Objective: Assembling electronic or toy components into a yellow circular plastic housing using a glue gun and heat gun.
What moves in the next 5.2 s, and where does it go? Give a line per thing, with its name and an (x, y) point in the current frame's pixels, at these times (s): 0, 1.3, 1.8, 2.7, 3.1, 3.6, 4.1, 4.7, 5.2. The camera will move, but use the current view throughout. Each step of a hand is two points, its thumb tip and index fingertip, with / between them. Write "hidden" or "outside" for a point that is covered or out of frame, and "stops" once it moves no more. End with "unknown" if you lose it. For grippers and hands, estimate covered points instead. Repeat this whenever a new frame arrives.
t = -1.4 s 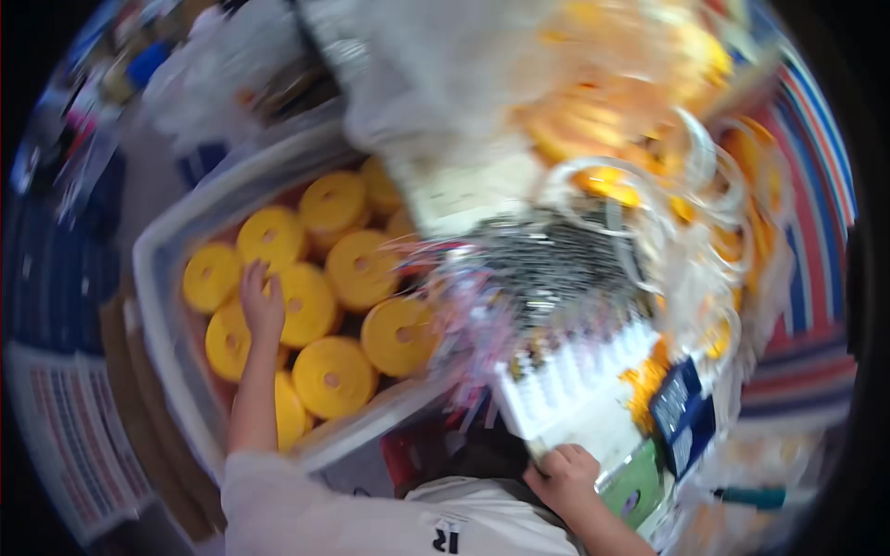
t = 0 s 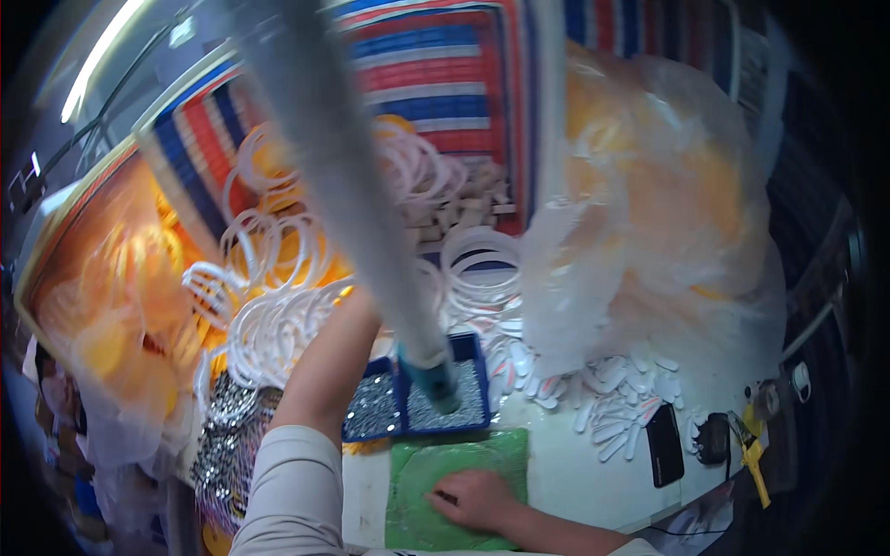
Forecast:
yellow circular plastic housing: hidden (421, 485) (456, 487) stops
white square gearbox module: hidden hidden hidden hidden (445, 220) (447, 342) (448, 515) (460, 493) (451, 483)
left hand: (418, 269)/(405, 255) (409, 547)/(418, 540) (431, 543)/(428, 536) (438, 542)/(431, 527) (439, 546)/(431, 530) (420, 523)/(423, 506) (446, 517)/(456, 495) (429, 511)/(426, 468) (451, 506)/(455, 461)
right hand: (436, 496)/(451, 494) (484, 459)/(472, 451) (517, 427)/(517, 422) (477, 238)/(482, 227) (446, 214)/(460, 209) (588, 430)/(585, 427) (470, 520)/(462, 504) (476, 501)/(479, 494) (470, 495)/(473, 488)

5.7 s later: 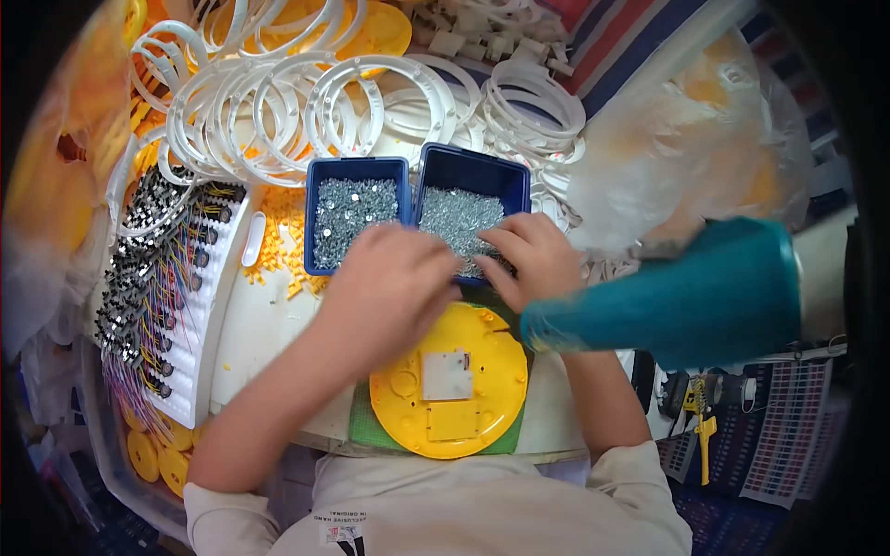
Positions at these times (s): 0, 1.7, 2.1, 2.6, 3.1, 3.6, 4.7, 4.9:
teal electric screwdriver: (681, 299) (681, 299) (681, 299) (681, 299) (681, 299) (681, 299) (625, 400) (612, 417)
left hand: (448, 306)/(455, 269) (431, 359)/(420, 353) (433, 345)/(428, 334) (436, 245)/(433, 235) (411, 329)/(404, 323) (425, 406)/(417, 394) (441, 417)/(455, 356) (436, 406)/(454, 351)
right hand: (487, 259)/(493, 244) (468, 355)/(464, 345) (483, 256)/(479, 243) (508, 261)/(507, 253) (485, 395)/(488, 389) (521, 370)/(528, 350) (684, 425)/(573, 335) (592, 412)/(542, 376)

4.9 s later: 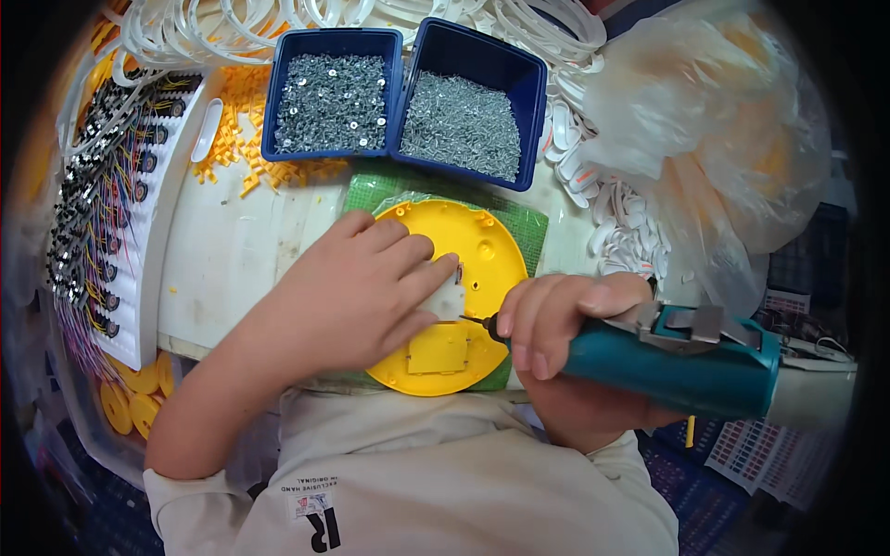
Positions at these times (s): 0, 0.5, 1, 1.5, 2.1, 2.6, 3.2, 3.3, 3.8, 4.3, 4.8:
teal electric screwdriver: (654, 361) (622, 396) (650, 285) (622, 274) (581, 275) (607, 392) (548, 424) (629, 365) (747, 150) stops
left hand: (419, 329)/(444, 262) (415, 324)/(448, 267) (400, 377)/(412, 321) (402, 390)/(413, 324) (405, 389)/(414, 327) (404, 387)/(402, 334) (402, 386)/(395, 329) (412, 386)/(410, 331) (139, 154)/(142, 141) (206, 79)/(202, 76) (191, 49)/(177, 63)
right hand: (632, 352)/(577, 295) (638, 409)/(526, 332) (710, 340)/(578, 185) (686, 333)/(524, 212) (621, 312)/(448, 240) (631, 411)/(511, 290) (538, 436)/(449, 343) (656, 445)/(558, 245) (555, 268)/(542, 212) (527, 305)/(519, 286) (524, 306)/(513, 299)

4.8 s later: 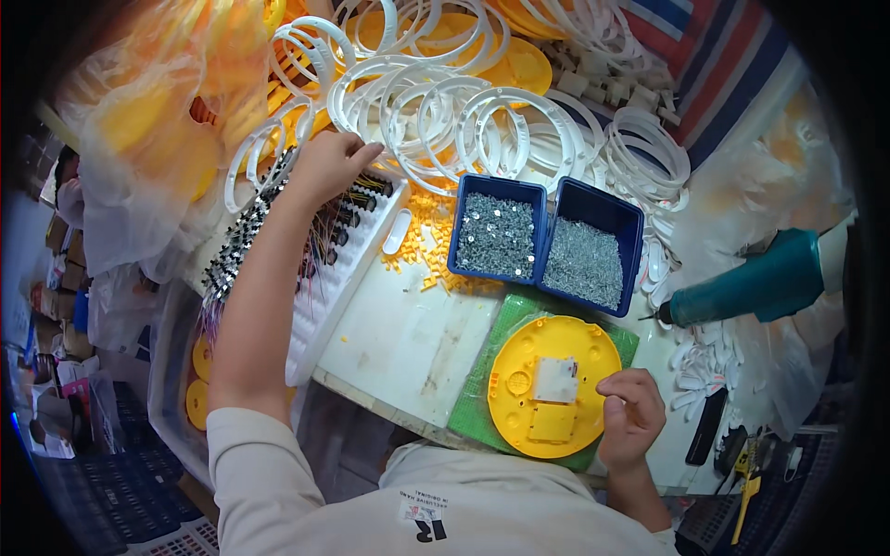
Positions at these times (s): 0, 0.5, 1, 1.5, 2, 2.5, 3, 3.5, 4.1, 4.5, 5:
teal electric screwdriver: (751, 285) (751, 285) (751, 285) (751, 285) (751, 285) (751, 285) (755, 263) (644, 368) (637, 381) (651, 387) (644, 384)
small round speaker with wires: hidden hidden (300, 118) (522, 432) (515, 381) stops
left hand: (375, 154)/(358, 158) (386, 182)/(379, 177) (281, 118)/(292, 116) (505, 437)/(509, 424) (487, 394)/(500, 379) (491, 251)/(494, 234) (496, 294)/(493, 282) (507, 383)/(516, 377) (516, 388)/(520, 381) (516, 385)/(522, 377) (515, 388)/(530, 375)
right hand: (610, 398)/(602, 393) (606, 403)/(601, 395) (592, 413)/(589, 400) (530, 417)/(508, 411) (523, 395)/(526, 378) (531, 396)/(535, 377) (805, 308)/(721, 218) (708, 386)/(607, 310) (701, 425)/(604, 323) (706, 450)/(613, 337) (699, 450)/(603, 337)

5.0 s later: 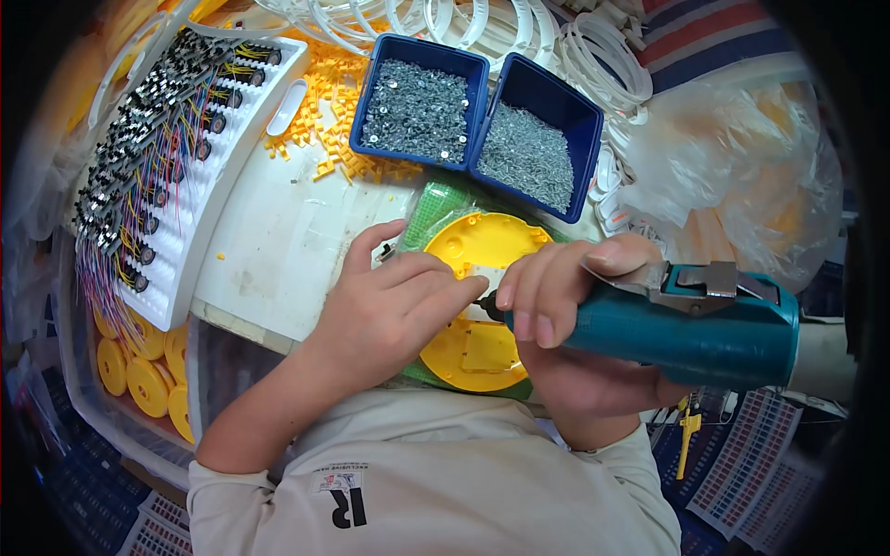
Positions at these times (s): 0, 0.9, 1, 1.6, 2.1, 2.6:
teal electric screwdriver: (667, 327) (627, 279) (621, 283) (683, 304) (680, 321) (668, 314)
left hand: (443, 306)/(464, 291) (443, 299)/(446, 224) (442, 300)/(444, 223) (444, 235)/(449, 163) (415, 120)/(400, 107) (434, 294)/(435, 279)
right hand: (706, 411)/(599, 248) (681, 319)/(556, 200) (672, 320)/(535, 213) (740, 356)/(622, 203) (729, 386)/(624, 252) (729, 361)/(605, 235)

